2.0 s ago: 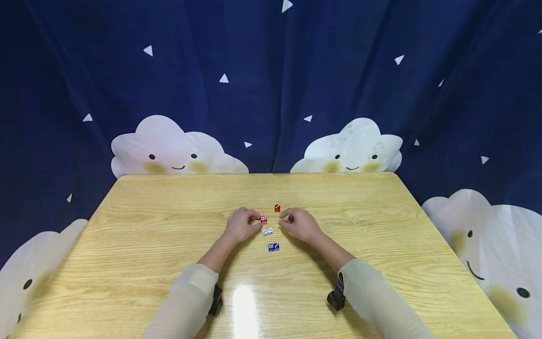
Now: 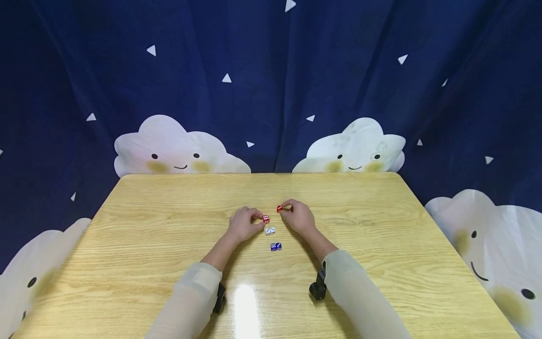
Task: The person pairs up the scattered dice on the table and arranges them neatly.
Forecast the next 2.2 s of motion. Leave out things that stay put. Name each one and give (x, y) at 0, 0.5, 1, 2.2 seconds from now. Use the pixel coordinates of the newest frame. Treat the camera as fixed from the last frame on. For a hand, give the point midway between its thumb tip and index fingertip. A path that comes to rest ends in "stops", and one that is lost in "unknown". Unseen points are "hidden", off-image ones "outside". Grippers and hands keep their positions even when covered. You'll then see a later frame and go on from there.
red die: (279, 208) (277, 211) (274, 216) (271, 219)
right hand: (283, 209) (281, 212) (278, 216) (276, 219)

